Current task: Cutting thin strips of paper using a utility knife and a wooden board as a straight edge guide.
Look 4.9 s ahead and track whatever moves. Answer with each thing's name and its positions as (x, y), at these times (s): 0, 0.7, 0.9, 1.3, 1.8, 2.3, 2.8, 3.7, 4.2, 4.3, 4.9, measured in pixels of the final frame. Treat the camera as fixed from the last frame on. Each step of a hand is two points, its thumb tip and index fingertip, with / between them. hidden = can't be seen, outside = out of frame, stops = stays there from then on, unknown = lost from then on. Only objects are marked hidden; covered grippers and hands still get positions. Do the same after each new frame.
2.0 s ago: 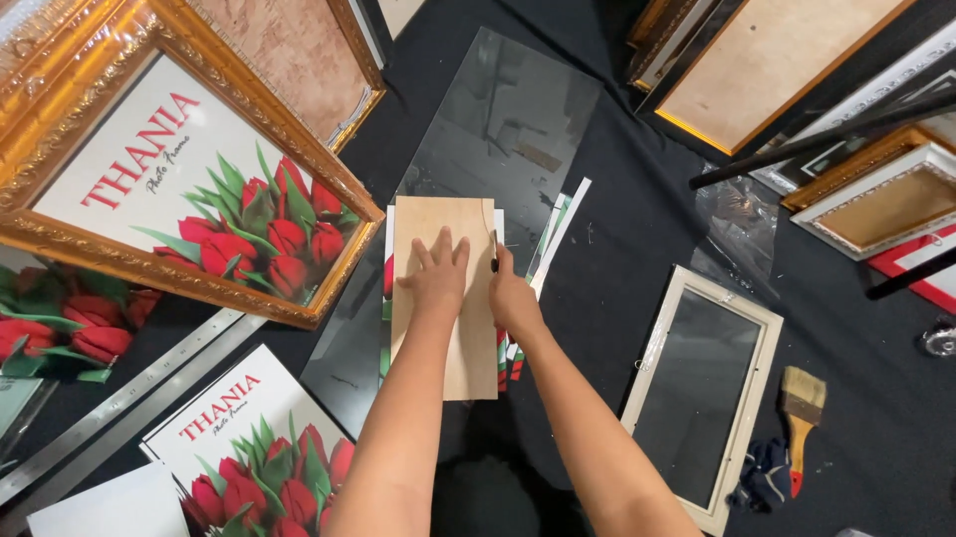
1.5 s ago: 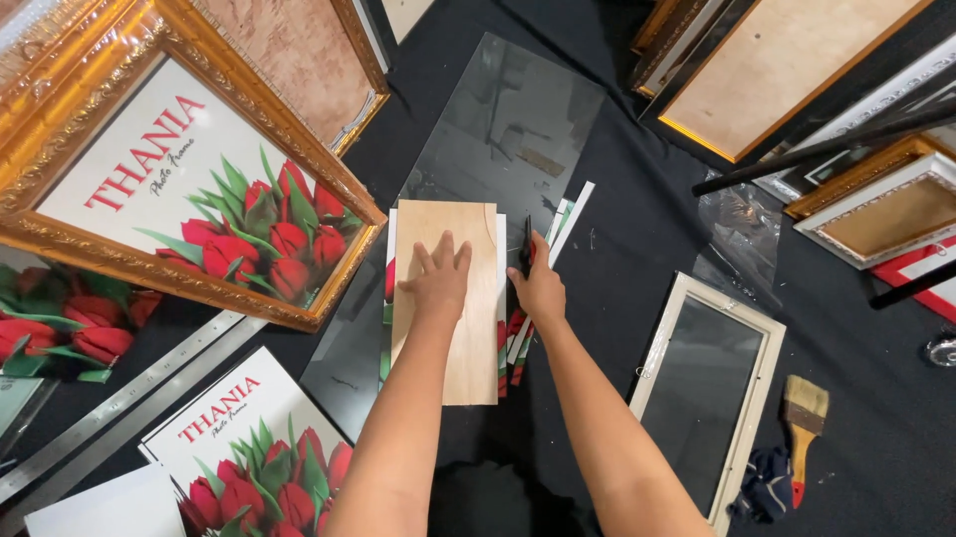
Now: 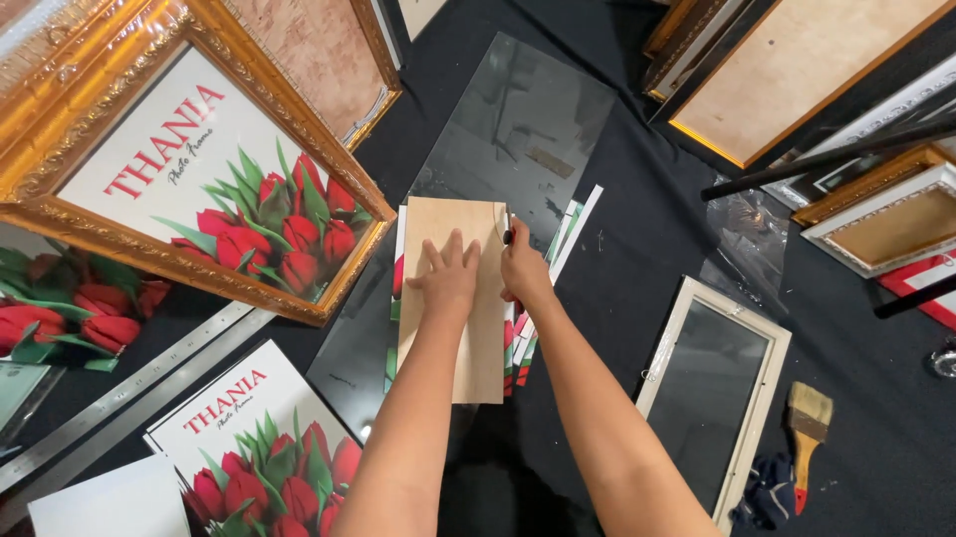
red utility knife: (508, 234) (510, 231) (507, 233) (535, 270) (535, 256) (535, 289) (528, 340) (503, 285) (541, 308) (532, 323) (517, 305)
light wooden board: (454, 300) (454, 299) (455, 298) (455, 299) (455, 298) (455, 300) (455, 297) (460, 260) stops
stack of tulip-print paper sheets: (454, 300) (454, 300) (454, 300) (454, 300) (454, 300) (454, 300) (454, 300) (460, 262) stops
left hand: (456, 301)/(475, 246) (454, 298)/(476, 246) (453, 299)/(475, 246) (450, 307)/(475, 246) (450, 311)/(475, 246) (449, 310)/(474, 247) (460, 310)/(461, 242) (443, 295)/(420, 252) (461, 305)/(455, 262) (477, 342)/(475, 282) (467, 356)/(482, 288)
right hand: (510, 251)/(512, 226) (514, 247)/(517, 221) (511, 250)/(513, 226) (526, 283)/(533, 252) (525, 269)/(544, 234) (507, 304)/(538, 267) (522, 359)/(533, 339) (508, 306)/(509, 283) (526, 324)/(524, 310) (522, 339)/(522, 325) (519, 315)/(526, 303)

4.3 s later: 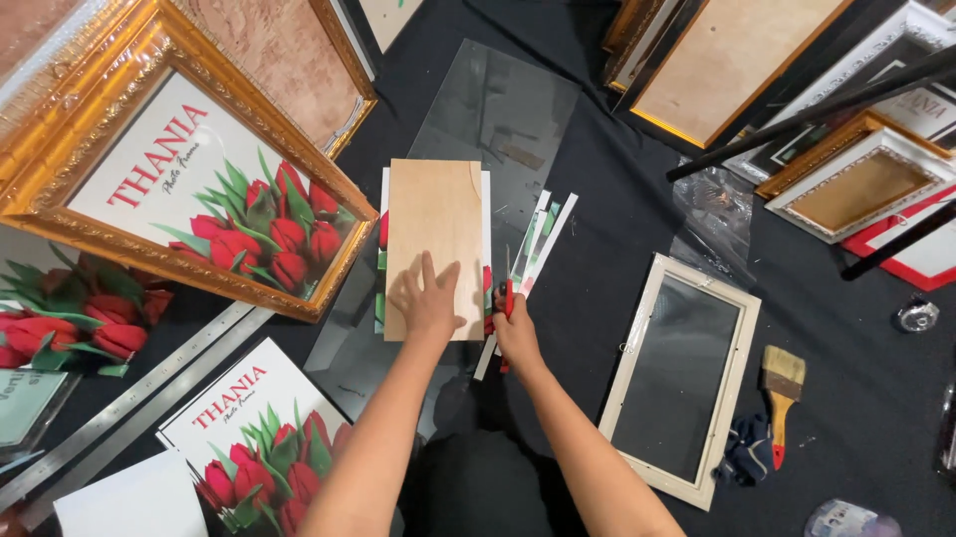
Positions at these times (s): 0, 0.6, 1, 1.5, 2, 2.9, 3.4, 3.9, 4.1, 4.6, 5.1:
red utility knife: (506, 298) (491, 283) (483, 279) (491, 324) (484, 288) (503, 328) (482, 279) (482, 354) (491, 361) (485, 276) (484, 308)
left hand: (459, 322)/(453, 267) (450, 335)/(459, 272) (438, 330)/(457, 272) (436, 328)/(456, 272) (434, 325)/(456, 269) (445, 331)/(456, 271) (438, 331)/(455, 270) stops
right hand: (498, 313)/(497, 301) (494, 292)/(500, 281) (483, 293)/(490, 280) (492, 337)/(500, 320) (485, 305)/(490, 290) (503, 343)/(509, 331) (483, 292)/(489, 283) (489, 368)/(492, 356) (494, 375)/(500, 371) (485, 289)/(494, 284) (484, 323)/(489, 313)

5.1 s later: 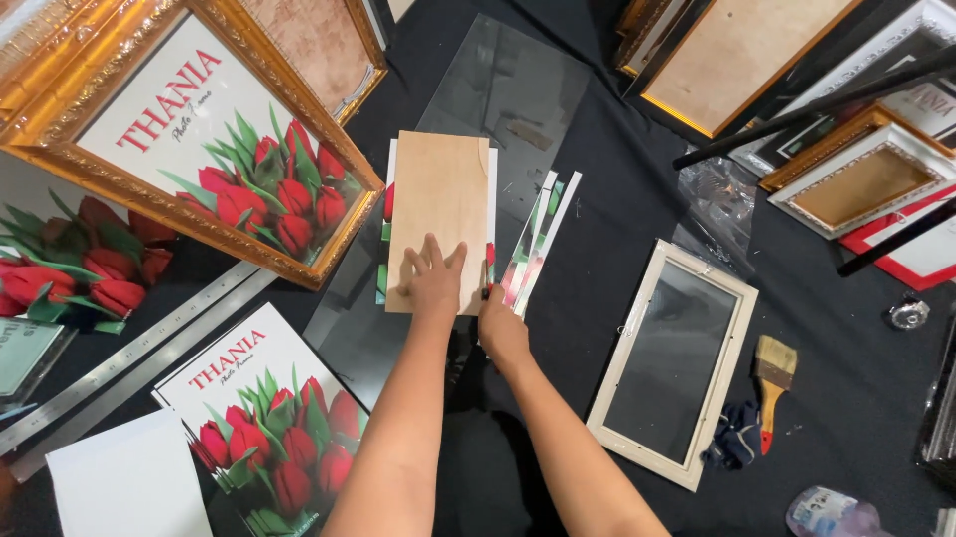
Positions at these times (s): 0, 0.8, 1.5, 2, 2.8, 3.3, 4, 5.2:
red utility knife: (487, 289) (497, 263) (487, 326) (491, 259) (526, 265) (512, 232) (520, 225) (497, 302)
right hand: (486, 305)/(491, 295) (497, 275)/(504, 269) (490, 342)/(495, 335) (495, 272)/(501, 270) (510, 276)/(529, 263) (499, 240)/(514, 226) (509, 230)/(526, 221) (495, 314)/(504, 308)

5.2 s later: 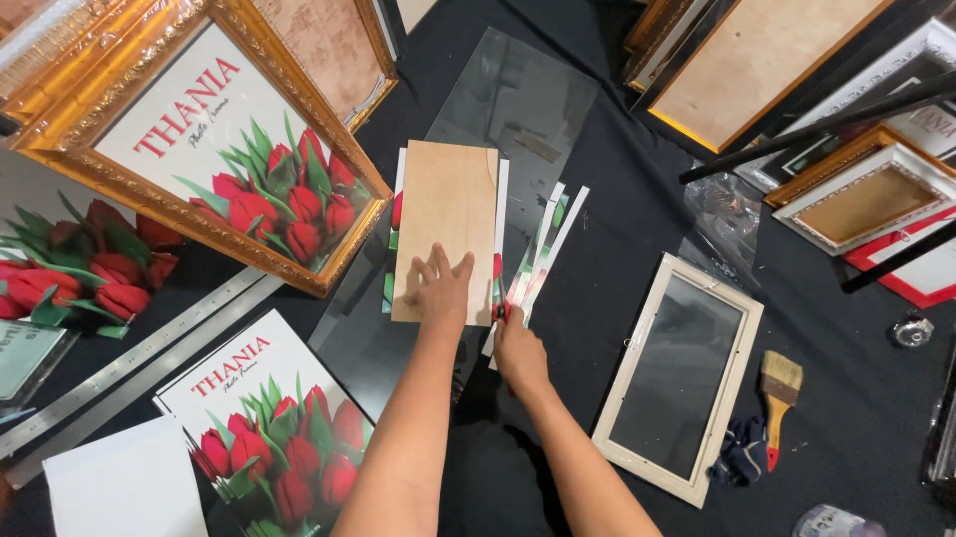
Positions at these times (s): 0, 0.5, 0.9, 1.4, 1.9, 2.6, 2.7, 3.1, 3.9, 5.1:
red utility knife: (503, 310) (496, 287) (504, 310) (494, 319) (518, 310) (493, 301) (494, 325) (516, 306) (497, 341) (521, 326)
right hand: (501, 323)/(509, 316) (497, 301)/(500, 299) (504, 320)/(511, 314) (493, 329)/(498, 329) (513, 320)/(520, 317) (493, 314)/(498, 317) (491, 339)/(498, 341) (512, 313)/(520, 315) (496, 354)/(504, 357) (513, 334)/(520, 332)

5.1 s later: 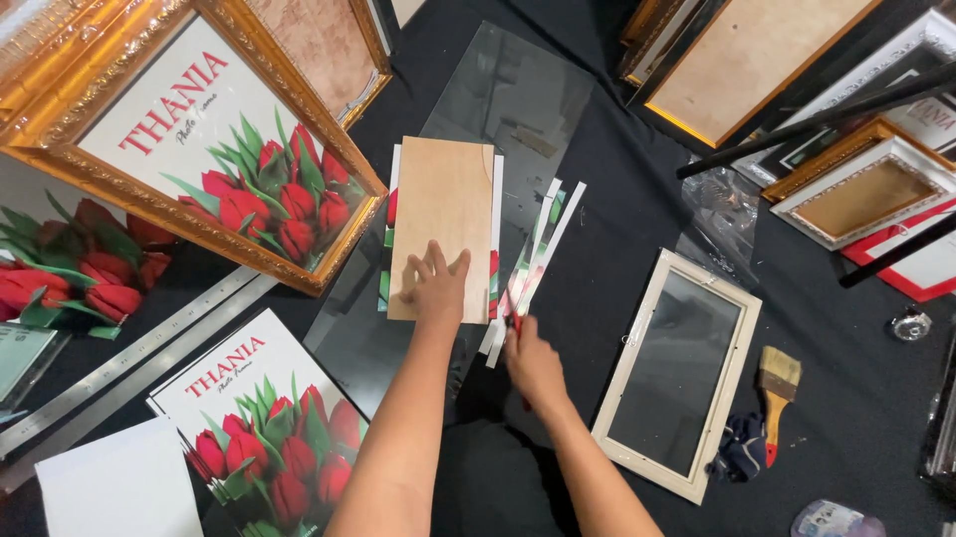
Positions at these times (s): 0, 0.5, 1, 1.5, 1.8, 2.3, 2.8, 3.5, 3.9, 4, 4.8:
red utility knife: (517, 324) (521, 244) (528, 241) (528, 244) (529, 246) (495, 271) (493, 297) (514, 307) (494, 269) (493, 271) (513, 287)
right hand: (508, 332)/(516, 330) (501, 257)/(528, 242) (507, 246)/(530, 242) (516, 256)/(533, 244) (522, 263)/(534, 249) (492, 284)/(497, 281) (494, 314)/(497, 313) (508, 319)/(516, 322) (495, 286)/(500, 290) (493, 288)/(499, 292) (507, 297)/(514, 302)

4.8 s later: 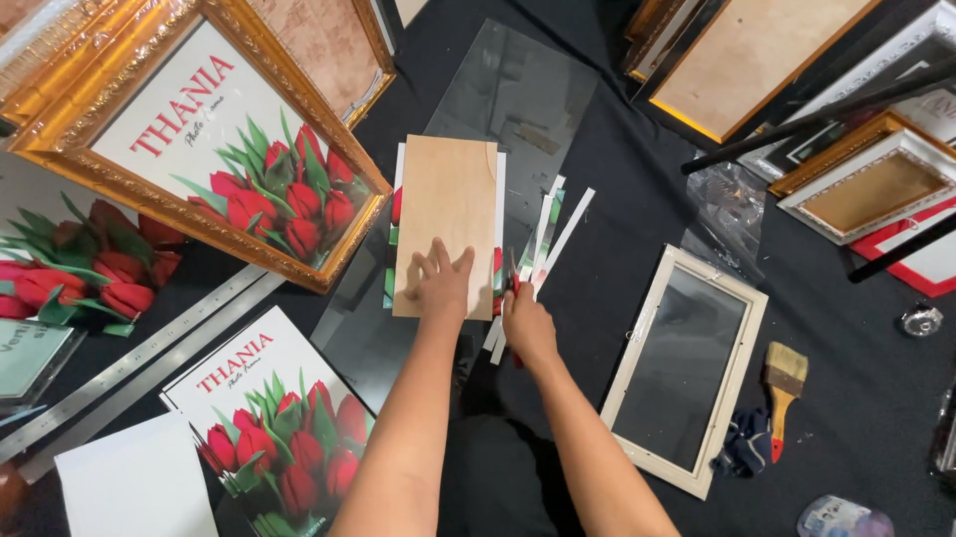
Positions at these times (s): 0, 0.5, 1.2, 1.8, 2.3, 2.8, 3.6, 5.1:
red utility knife: (515, 283) (500, 263) (501, 343) (495, 267) (508, 338) (528, 241) (511, 267) (498, 276)
right hand: (510, 294)/(517, 298) (501, 273)/(507, 276) (502, 359)/(508, 361) (496, 282)/(501, 288) (506, 351)/(516, 354) (498, 252)/(528, 252) (506, 278)/(514, 276) (498, 293)/(504, 296)

